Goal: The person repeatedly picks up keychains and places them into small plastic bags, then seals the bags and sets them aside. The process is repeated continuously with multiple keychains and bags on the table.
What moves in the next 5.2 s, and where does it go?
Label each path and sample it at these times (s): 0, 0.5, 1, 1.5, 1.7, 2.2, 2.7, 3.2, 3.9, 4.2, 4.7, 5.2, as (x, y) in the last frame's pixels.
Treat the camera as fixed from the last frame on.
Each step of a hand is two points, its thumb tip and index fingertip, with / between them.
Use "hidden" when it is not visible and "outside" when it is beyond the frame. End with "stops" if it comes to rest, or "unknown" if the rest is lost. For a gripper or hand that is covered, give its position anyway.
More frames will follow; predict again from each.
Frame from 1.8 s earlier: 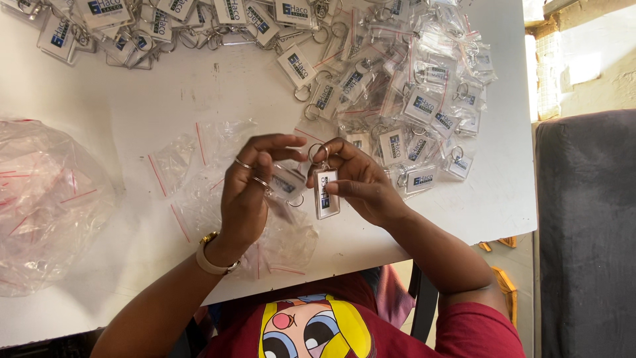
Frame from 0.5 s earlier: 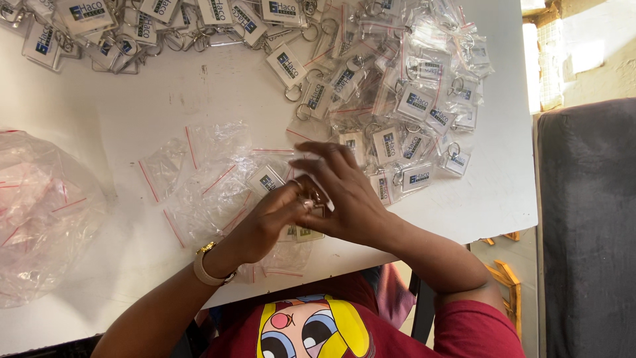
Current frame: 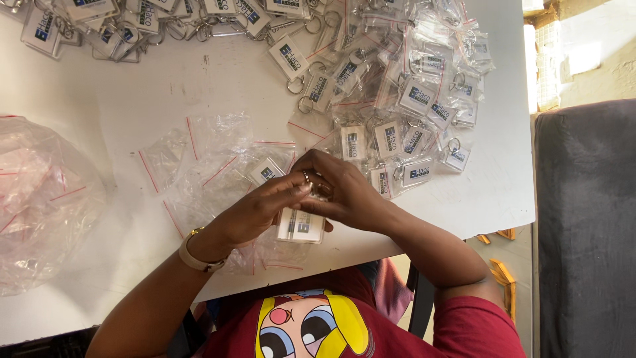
clear acrylic logo keychain: (266, 173) (266, 173) (266, 173) (266, 173) (266, 173) (282, 177) (306, 156) (300, 154) (308, 146) (307, 148) (354, 114) (301, 176)
bunch of acrylic keychains: (300, 224) (303, 220) (300, 162) (315, 202) (327, 189) (338, 164) (343, 151) (345, 148) (353, 145) (351, 146) (394, 131) (345, 163)
small clear zip bag: hidden hidden hidden hidden hidden hidden hidden (241, 153) (224, 123) (234, 125) (245, 132) (268, 149)
small clear zip bag: (218, 136) (218, 136) (218, 136) (218, 136) (218, 136) (218, 136) (225, 136) (212, 116) (195, 95) stops
left hand: (311, 183)/(316, 199) (321, 221)/(338, 184) (293, 170)/(286, 131) (319, 201)/(324, 192) (289, 169)/(287, 144) (284, 194)/(276, 160) (248, 200)/(215, 156) (237, 160)/(238, 162) (211, 120)/(209, 124) (213, 120)/(222, 118) (262, 145)/(240, 153) (270, 157)/(265, 170)
right hand: (294, 206)/(296, 175) (298, 199)/(299, 187) (328, 149)/(324, 146) (300, 225)/(282, 171) (308, 198)/(291, 193) (315, 175)/(307, 164) (316, 157)/(323, 157) (316, 159)/(317, 151) (324, 151)/(324, 144) (323, 154)/(322, 147) (367, 125)/(361, 118) (316, 179)/(315, 168)

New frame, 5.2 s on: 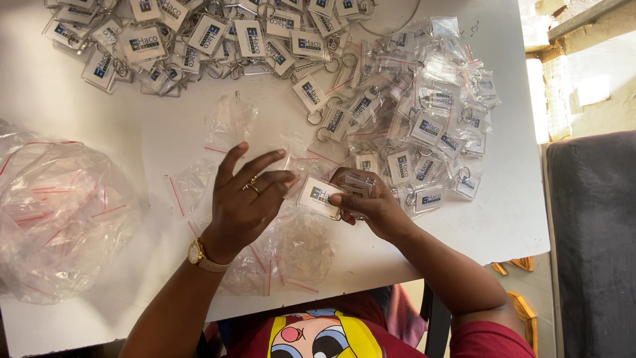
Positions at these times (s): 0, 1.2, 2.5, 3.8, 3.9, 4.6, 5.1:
bunch of acrylic keychains: (359, 186) (373, 193) (378, 211) (368, 199) (366, 199) (377, 193) (462, 191)
small clear zip bag: (290, 171) (319, 186) (326, 206) (318, 202) (316, 201) (320, 198) (387, 173)
left hand: (292, 179)/(287, 190) (313, 192)/(314, 186) (320, 204)/(320, 201) (310, 194)/(308, 198) (308, 191)/(306, 196) (317, 202)/(309, 206) (307, 182)/(313, 175)
right hand: (332, 200)/(331, 190) (333, 194)/(340, 182) (333, 203)/(346, 201) (327, 200)/(334, 190) (324, 201)/(332, 191) (336, 199)/(345, 190) (404, 180)/(417, 174)

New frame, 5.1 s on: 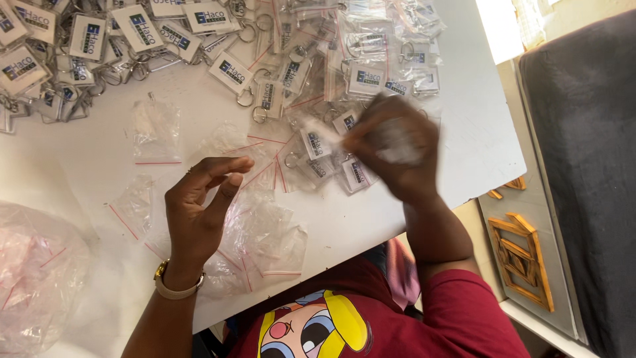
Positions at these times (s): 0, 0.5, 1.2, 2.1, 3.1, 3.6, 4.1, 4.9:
bunch of acrylic keychains: (399, 141) (476, 102) (301, 132) (291, 150) (287, 177) (292, 166) (290, 176) (290, 166)
clear acrylic logo keychain: hidden hidden hidden (287, 153) (279, 186) (285, 176) (282, 186) (284, 166)
small clear zip bag: (328, 139) (374, 119) (428, 96) stops
small clear zip bag: (227, 144) (227, 144) (227, 144) (233, 166) (248, 177) (258, 172) (254, 172) (242, 150)
left hand: (239, 173)/(246, 163) (246, 176)/(255, 173) (260, 187)/(231, 149) (225, 155)/(221, 163) (252, 178)/(245, 189) (247, 170)/(255, 172) (254, 173)/(252, 183) (253, 170)/(250, 175)
right hand: (337, 145)/(349, 134) (443, 85)/(452, 89) (294, 154)/(273, 125) (281, 164)/(270, 144) (265, 189)/(272, 197) (270, 173)/(269, 183) (270, 189)/(270, 198) (266, 177)/(259, 167)

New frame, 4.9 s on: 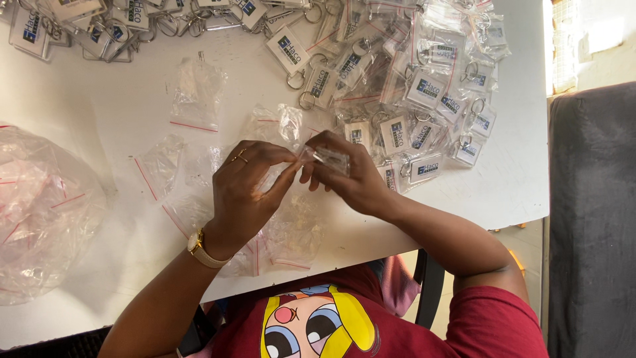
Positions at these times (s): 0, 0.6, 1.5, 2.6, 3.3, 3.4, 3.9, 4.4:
bunch of acrylic keychains: (333, 161) (329, 169) (329, 166) (329, 164) (336, 159) (338, 158) (348, 158) (344, 167)
clear acrylic logo keychain: (326, 160) (324, 168) (315, 167) (306, 152) (289, 146) (291, 146) (288, 156) (293, 164)
small clear zip bag: (290, 134) (301, 128) (288, 142) (285, 140) (278, 134) (283, 140) (284, 148) (294, 161)
left hand: (298, 158)/(296, 162) (286, 153)/(283, 154) (288, 158)/(292, 162) (283, 150)/(282, 154) (284, 154)/(282, 160) (286, 156)/(284, 162) (282, 157)/(279, 164) (293, 166)/(293, 173)
right hand: (307, 168)/(301, 155) (304, 176)/(315, 159) (309, 183)/(300, 161) (309, 182)/(304, 146) (311, 167)/(302, 155) (309, 170)/(303, 155) (311, 167)/(308, 149) (307, 161)/(307, 156)

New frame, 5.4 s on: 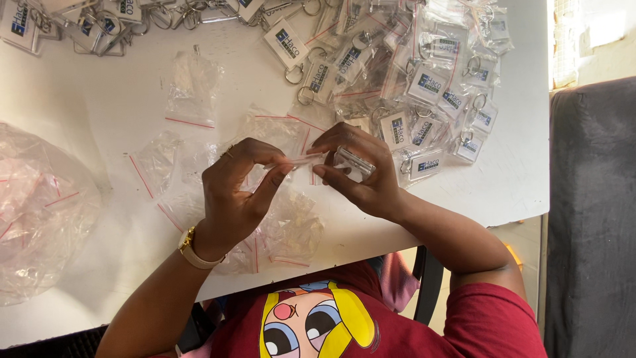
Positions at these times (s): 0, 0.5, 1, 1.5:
bunch of acrylic keychains: (354, 163) (356, 169) (357, 171) (381, 181)
small clear zip bag: (301, 162) (302, 168) (306, 166) (317, 178)
left hand: (285, 160)/(284, 164) (297, 168)/(296, 170) (295, 165)/(295, 167) (291, 172)/(285, 182)
right hand: (311, 166)/(313, 154) (311, 170)/(316, 167) (315, 169)/(316, 170) (338, 178)/(343, 179)

